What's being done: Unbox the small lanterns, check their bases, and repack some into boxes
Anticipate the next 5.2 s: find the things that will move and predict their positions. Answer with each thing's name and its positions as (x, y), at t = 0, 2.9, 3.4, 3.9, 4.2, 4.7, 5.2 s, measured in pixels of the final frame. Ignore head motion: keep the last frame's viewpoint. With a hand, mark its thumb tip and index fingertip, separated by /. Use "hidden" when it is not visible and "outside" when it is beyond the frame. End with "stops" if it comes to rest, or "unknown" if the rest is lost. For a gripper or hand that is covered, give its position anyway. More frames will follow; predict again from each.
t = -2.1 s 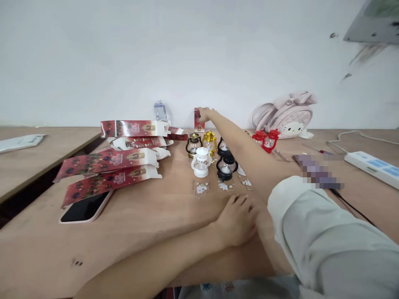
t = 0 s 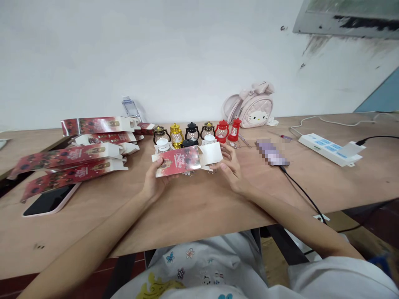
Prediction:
red printed lantern box: (185, 160) (203, 173) (205, 177) (206, 174) (209, 166) stops
left hand: (165, 158)/(170, 158) (187, 170)/(194, 180) (190, 175)/(188, 178) (190, 175)/(187, 171) (194, 185)/(191, 169) (195, 188)/(189, 175) (198, 195)/(193, 178)
right hand: (220, 165)/(209, 169) (208, 188)/(204, 173) unknown

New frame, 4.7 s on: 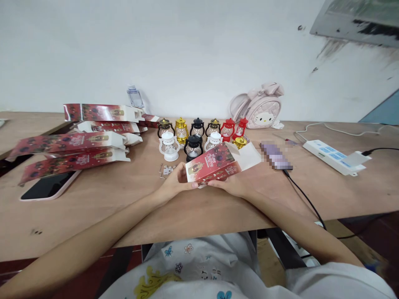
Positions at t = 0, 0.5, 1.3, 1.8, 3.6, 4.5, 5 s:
left hand: (200, 185)/(193, 171) (202, 192)/(197, 175) (188, 179)/(188, 175) (187, 177)/(186, 176) (196, 181)/(197, 168) (203, 191)/(203, 179) unknown
right hand: (207, 182)/(203, 169) (214, 180)/(210, 162) (216, 179)/(210, 162) unknown

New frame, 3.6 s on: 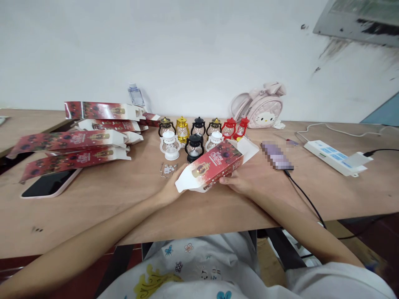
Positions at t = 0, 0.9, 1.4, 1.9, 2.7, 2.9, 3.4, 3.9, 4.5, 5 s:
red printed lantern box: (213, 166) (215, 163) (213, 168) (94, 83) (91, 116) (100, 121) (104, 126) stops
gold mini lantern: (239, 150) (239, 150) (239, 150) (239, 150) (239, 150) (239, 150) (237, 149) (205, 167) (195, 162) (190, 168)
left hand: (197, 180)/(198, 168) (204, 190)/(204, 179) unknown
right hand: (219, 180)/(211, 165) (223, 159)/(224, 148) (222, 165)/(219, 153) (219, 182)/(202, 177) (215, 169)/(208, 176) (221, 161)/(217, 170) (230, 155)/(233, 139) (204, 174)/(218, 159) (211, 170)/(212, 176) (211, 161)/(212, 165)

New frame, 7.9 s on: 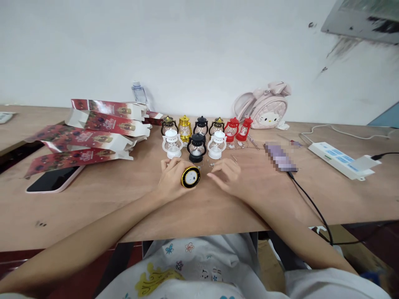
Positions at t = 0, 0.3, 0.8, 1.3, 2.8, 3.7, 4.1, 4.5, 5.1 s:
gold mini lantern: (187, 175) (190, 180) (190, 179) (186, 174) (191, 182) (191, 183) (189, 178) (189, 178) (190, 181)
small white battery cover: (191, 177) (194, 182) (195, 182) (189, 174) (195, 185) (196, 187) (221, 162) (233, 161) (233, 161)
left hand: (193, 180)/(194, 168) (199, 184)/(196, 175) (199, 183)/(197, 175) (191, 178)/(188, 168) (198, 183)/(196, 177) (199, 185)/(197, 179) (194, 180)/(193, 171) (195, 181)/(193, 172) (198, 181)/(195, 175)
right hand: (210, 174)/(212, 174) (198, 187)/(199, 186) (197, 185)/(198, 187) (230, 158)/(228, 159) (200, 183)/(199, 184) (199, 185)/(200, 187) (221, 159)/(220, 161) (237, 158)/(236, 153) (196, 184)/(196, 186)

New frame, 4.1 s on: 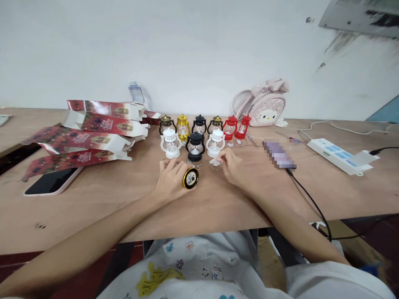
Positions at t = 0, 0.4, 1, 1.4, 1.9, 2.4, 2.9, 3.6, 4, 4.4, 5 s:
small white battery cover: (220, 160) (232, 159) stops
right hand: (219, 157)/(218, 160) (236, 156)/(235, 151) (195, 183)/(195, 185) stops

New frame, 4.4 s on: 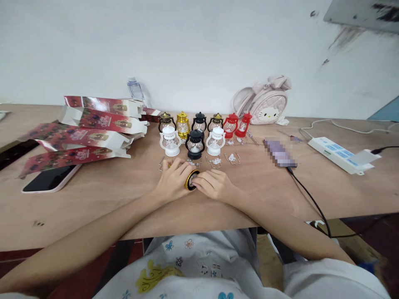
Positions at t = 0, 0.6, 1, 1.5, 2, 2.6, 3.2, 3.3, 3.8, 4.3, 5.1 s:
gold mini lantern: (189, 179) (189, 179) (189, 178) (186, 173) (185, 166) (182, 166) (183, 166) (183, 167) (185, 168) stops
left hand: (197, 179)/(195, 172) (196, 179)/(195, 172) (196, 178)/(193, 172) (194, 174)/(190, 166) (197, 175)/(202, 179) (190, 169)/(197, 166) (189, 170)/(198, 168) (190, 171)/(199, 169) (193, 172)/(200, 170) (193, 172)/(201, 172) (195, 174)/(202, 175)
right hand: (196, 183)/(194, 184) (195, 183)/(196, 182) (202, 179)/(201, 183) (198, 178)/(197, 176) (196, 181)/(186, 191) (232, 152)/(236, 158) (240, 156)/(235, 156) (238, 156)/(234, 155) (235, 153)/(230, 154) unknown

